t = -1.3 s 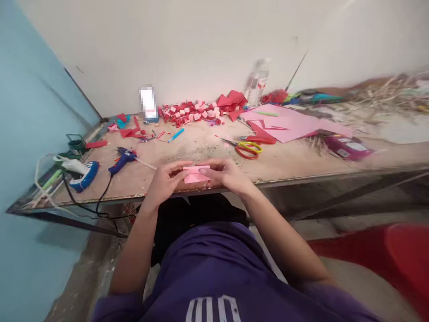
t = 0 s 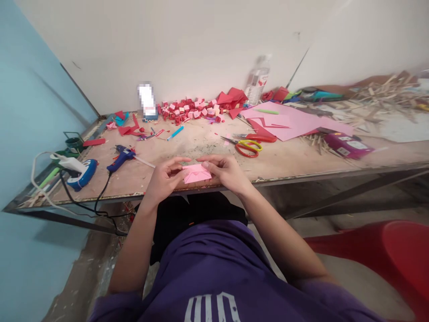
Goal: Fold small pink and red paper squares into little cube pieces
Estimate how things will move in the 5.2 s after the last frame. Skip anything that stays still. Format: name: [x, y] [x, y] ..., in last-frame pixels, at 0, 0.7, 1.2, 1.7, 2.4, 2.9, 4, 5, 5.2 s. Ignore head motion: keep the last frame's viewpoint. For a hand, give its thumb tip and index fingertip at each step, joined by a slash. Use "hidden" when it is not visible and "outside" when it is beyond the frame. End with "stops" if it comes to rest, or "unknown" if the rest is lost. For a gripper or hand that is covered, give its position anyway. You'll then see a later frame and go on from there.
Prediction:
small folded pink paper: [196, 173] [195, 173] [197, 177] [195, 181] [196, 177] [197, 173] [202, 172] [203, 162] [203, 157]
left hand: [190, 171]/[191, 163] [189, 168]/[193, 169] [190, 169]/[190, 174] [195, 171]/[193, 177] [190, 169]/[189, 177] [193, 174]/[196, 165] [199, 177]/[195, 168] [196, 159]/[193, 166] [201, 155]/[188, 160]
right hand: [200, 163]/[194, 161] [198, 164]/[194, 163] [196, 164]/[208, 177] [196, 172]/[197, 180] [198, 169]/[205, 180] [196, 168]/[208, 177] [200, 165]/[207, 175] [204, 154]/[219, 163] [200, 148]/[216, 152]

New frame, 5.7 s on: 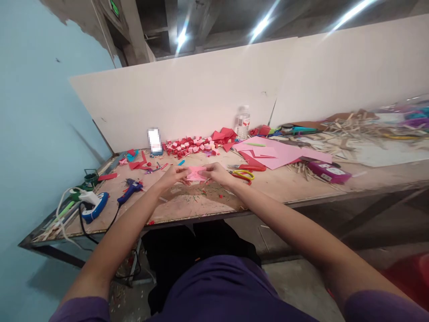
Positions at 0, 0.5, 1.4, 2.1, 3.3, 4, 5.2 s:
small folded pink paper: [196, 174] [194, 174] [196, 173] [195, 176] [197, 172] [200, 169] [194, 159]
left hand: [194, 171]/[190, 177] [194, 173]/[191, 172] [198, 176]/[193, 179] [196, 170]/[190, 179] [193, 168]/[192, 165] [196, 177]/[200, 175] [192, 162]/[190, 167]
right hand: [193, 174]/[197, 176] [193, 172]/[197, 175] [195, 169]/[198, 173] [193, 171]/[200, 179] [198, 172]/[200, 173] [198, 166]/[204, 170] [202, 166]/[203, 158]

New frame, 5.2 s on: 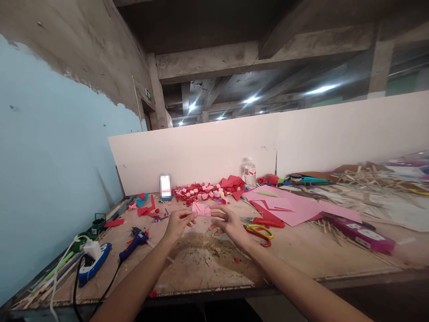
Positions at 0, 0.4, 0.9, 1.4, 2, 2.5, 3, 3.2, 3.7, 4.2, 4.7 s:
small folded pink paper: [201, 209] [204, 210] [204, 212] [201, 215] [203, 227] [203, 228] [204, 231] [204, 231] [204, 231] stops
left hand: [199, 213]/[197, 218] [202, 220]/[197, 219] [202, 222]/[197, 222] [199, 222]/[191, 214] [202, 230]/[200, 223] [206, 232]/[204, 228] [206, 231]/[201, 231] [206, 230]/[200, 231] [205, 230]/[201, 229] [203, 223]/[199, 233] [201, 224]/[196, 233]
right hand: [209, 219]/[210, 209] [209, 216]/[211, 218] [207, 223]/[210, 221] [202, 228]/[205, 230] [206, 224]/[212, 223] [199, 229]/[205, 233] [198, 228]/[208, 236] [199, 228]/[207, 236] [199, 226]/[210, 236] [198, 230]/[206, 236] [200, 228]/[207, 234]

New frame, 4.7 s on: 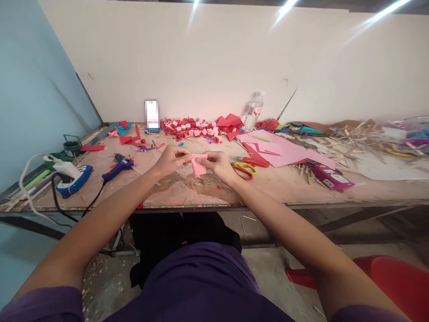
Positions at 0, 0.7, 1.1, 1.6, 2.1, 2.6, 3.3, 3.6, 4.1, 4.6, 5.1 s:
small folded pink paper: [198, 165] [197, 165] [198, 163] [200, 161] [201, 159] [203, 157] [196, 152] [198, 153] [191, 152] [195, 144] [194, 146]
left hand: [196, 156]/[190, 164] [195, 159]/[188, 165] [197, 160]/[189, 165] [199, 161]/[189, 166] [202, 163]/[188, 168] [201, 164]/[189, 168] [191, 157]/[183, 162] [196, 160]/[190, 165] [191, 141]/[185, 141] [194, 141]/[186, 141] [193, 138]/[189, 143]
right hand: [195, 159]/[200, 165] [195, 157]/[196, 159] [195, 156]/[198, 158] [197, 154]/[198, 156] [199, 150]/[201, 156] [202, 147]/[206, 154] [196, 152]/[201, 158] [201, 149]/[204, 155] [189, 148]/[195, 149] [193, 140]/[201, 145] [192, 144]/[194, 143]

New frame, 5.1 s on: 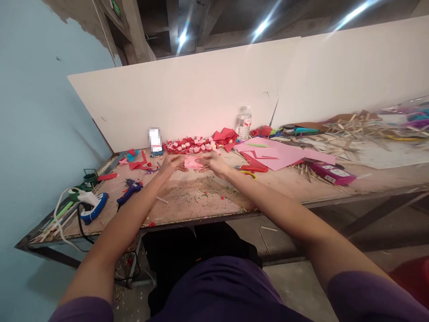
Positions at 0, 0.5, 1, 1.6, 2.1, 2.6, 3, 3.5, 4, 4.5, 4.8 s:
left hand: [190, 156]/[188, 161] [192, 164]/[187, 168] [191, 168]/[194, 167] [188, 163]/[190, 167] [194, 163]/[191, 161] [194, 165]/[192, 163] [196, 163]/[195, 165] [196, 163]/[193, 167] [194, 160]/[194, 168] [195, 161]/[193, 165] [192, 156]/[191, 164]
right hand: [191, 162]/[193, 160] [192, 166]/[199, 167] [191, 169]/[196, 170] [193, 165]/[191, 165] [202, 159]/[196, 161] [196, 162]/[197, 162] [197, 162]/[198, 163] [196, 163]/[196, 163] [198, 162]/[195, 163] [194, 161]/[194, 162] [195, 157]/[194, 158]

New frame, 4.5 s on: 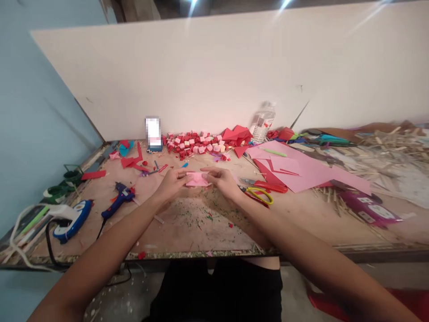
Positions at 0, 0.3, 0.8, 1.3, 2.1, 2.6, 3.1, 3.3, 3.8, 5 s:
small folded pink paper: [198, 180] [196, 180] [195, 181] [199, 188] [201, 188] [200, 187] [199, 187] [199, 189] [197, 194] [193, 185]
left hand: [201, 178]/[198, 178] [199, 173]/[196, 178] [196, 174]/[193, 181] [197, 179]/[196, 187] [197, 179]/[199, 185] [197, 181]/[199, 182] [199, 180]/[201, 183] [199, 180]/[201, 184] [197, 184]/[199, 188] [190, 176]/[191, 180]
right hand: [200, 177]/[200, 174] [201, 172]/[200, 168] [200, 176]/[200, 173] [196, 182]/[197, 186] [196, 180]/[198, 186] [199, 181]/[201, 186] [197, 181]/[198, 186] [197, 182]/[198, 188] [197, 183]/[202, 192] [192, 187]/[193, 196]

